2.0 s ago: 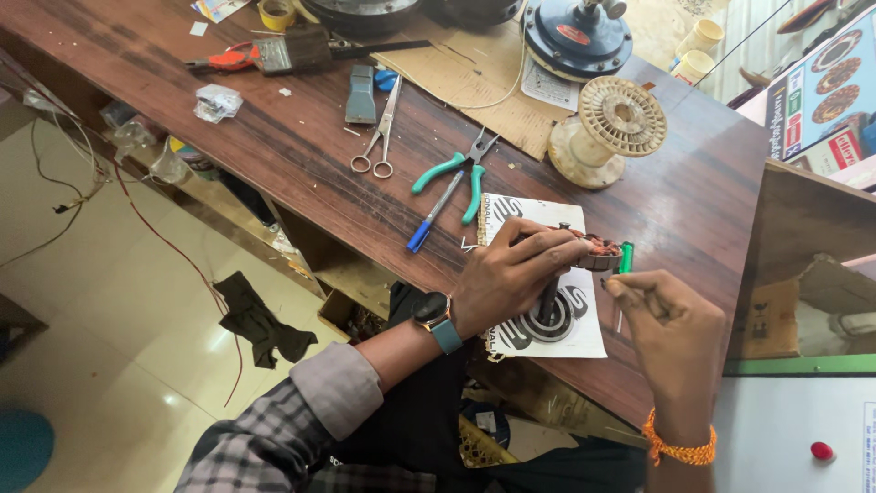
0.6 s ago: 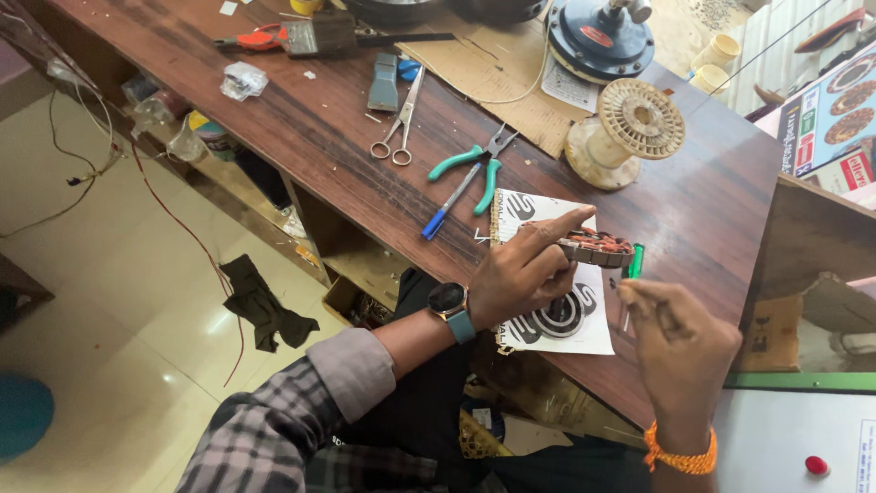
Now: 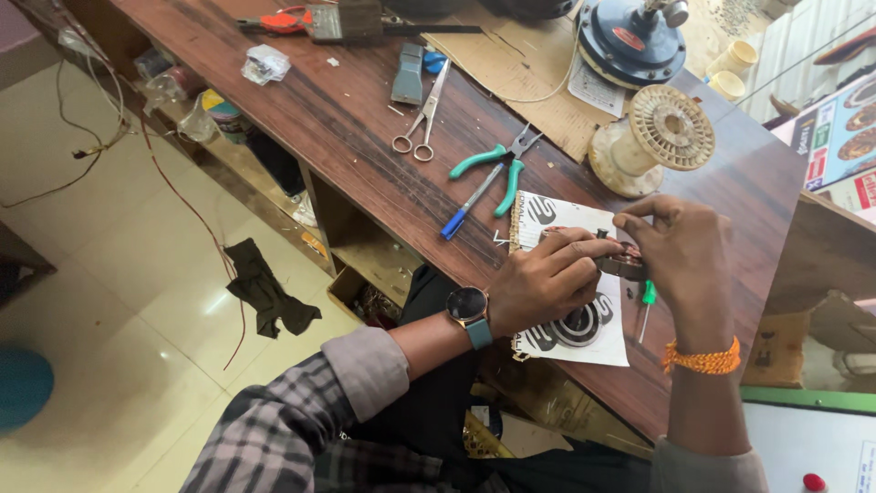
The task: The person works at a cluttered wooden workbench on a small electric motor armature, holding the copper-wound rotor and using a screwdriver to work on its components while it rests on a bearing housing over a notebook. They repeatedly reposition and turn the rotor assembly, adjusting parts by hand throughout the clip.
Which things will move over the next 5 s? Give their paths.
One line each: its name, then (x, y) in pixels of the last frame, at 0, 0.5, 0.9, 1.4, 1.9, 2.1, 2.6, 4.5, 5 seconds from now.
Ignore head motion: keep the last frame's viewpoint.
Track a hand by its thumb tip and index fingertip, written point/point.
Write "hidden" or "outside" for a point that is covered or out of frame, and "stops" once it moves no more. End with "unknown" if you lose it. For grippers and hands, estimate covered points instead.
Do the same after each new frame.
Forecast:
copper-wound motor armature with shaft: (605, 259) (613, 261) (609, 259) (608, 259) (609, 258) (593, 256) (581, 247) (623, 250) (623, 250)
left hand: (595, 275)/(584, 272) (597, 279)/(592, 263) (586, 280)/(616, 260) (574, 277)/(620, 252) (565, 280)/(609, 231) (545, 271)/(586, 217) (538, 250)/(568, 218) outside/(550, 422) unknown
right hand: (620, 217)/(626, 211) (667, 310)/(669, 301) (636, 299)/(641, 289) (607, 306)/(613, 296) (588, 331)/(592, 323) (577, 332)/(582, 334) (607, 328)/(600, 324) (804, 452)/(780, 436) unknown

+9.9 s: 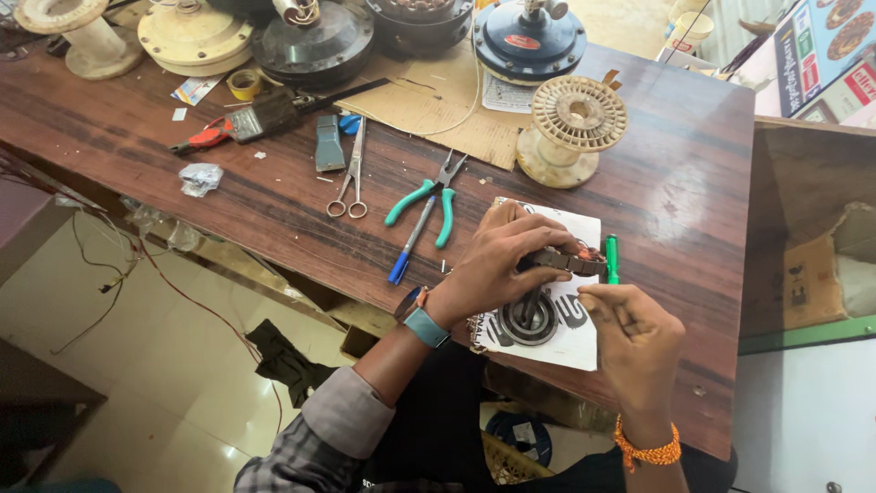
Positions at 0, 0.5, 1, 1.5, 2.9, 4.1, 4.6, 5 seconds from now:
left hand: (565, 281)/(575, 243) (549, 286)/(587, 280) (552, 299)/(567, 290) (557, 279)/(532, 274) (555, 276)/(533, 261) (555, 265)/(524, 275) (557, 272)/(547, 270) (563, 279)/(558, 251)
right hand: (585, 296)/(588, 288) (557, 328)/(556, 318) (558, 345)/(554, 331) (597, 293)/(594, 280) (582, 294)/(581, 285) (577, 231)/(580, 222) (586, 215)/(589, 210) (653, 266)/(649, 259)

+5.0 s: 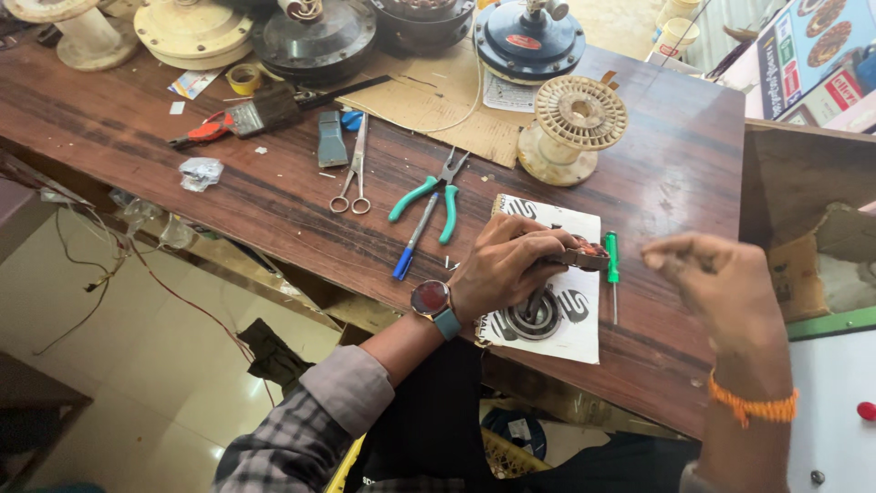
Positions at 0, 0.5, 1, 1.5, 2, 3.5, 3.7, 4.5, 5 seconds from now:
left hand: (565, 275)/(561, 247) (562, 270)/(560, 243) (557, 284)/(581, 277) (564, 281)/(548, 270) (560, 274)/(542, 267) (563, 274)/(559, 252) (574, 276)/(606, 272) (572, 283)/(568, 263) (575, 271)/(575, 254)
right hand: (651, 262)/(647, 255) (608, 292)/(607, 282) (560, 317)/(560, 306) (595, 308)/(595, 297) (591, 256)/(597, 242) (595, 281)/(596, 271) (587, 293)/(591, 285) (604, 270)/(608, 258) (588, 236)/(592, 226)

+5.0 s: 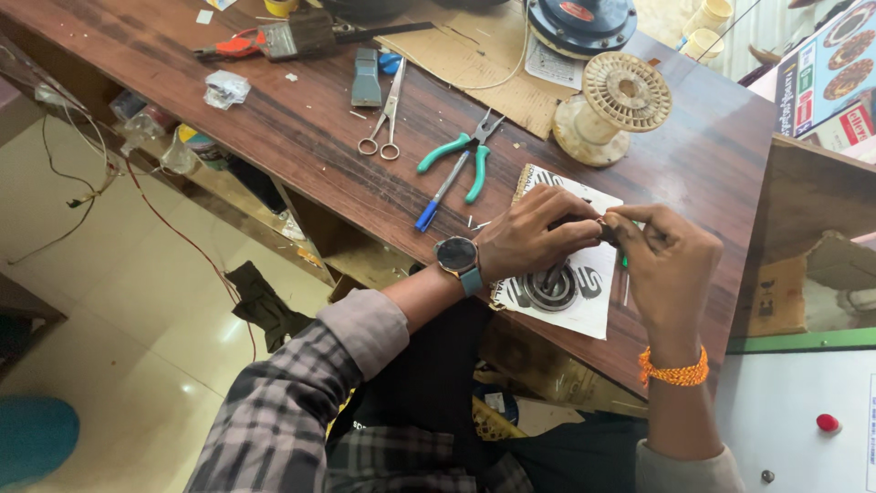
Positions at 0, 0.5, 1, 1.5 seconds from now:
left hand: (593, 248)/(599, 230) (593, 250)/(623, 211) (588, 248)/(614, 205) (587, 246)/(609, 219)
right hand: (614, 215)/(619, 206) (611, 191)/(618, 185) (637, 265)/(641, 255) (610, 265)/(611, 259)

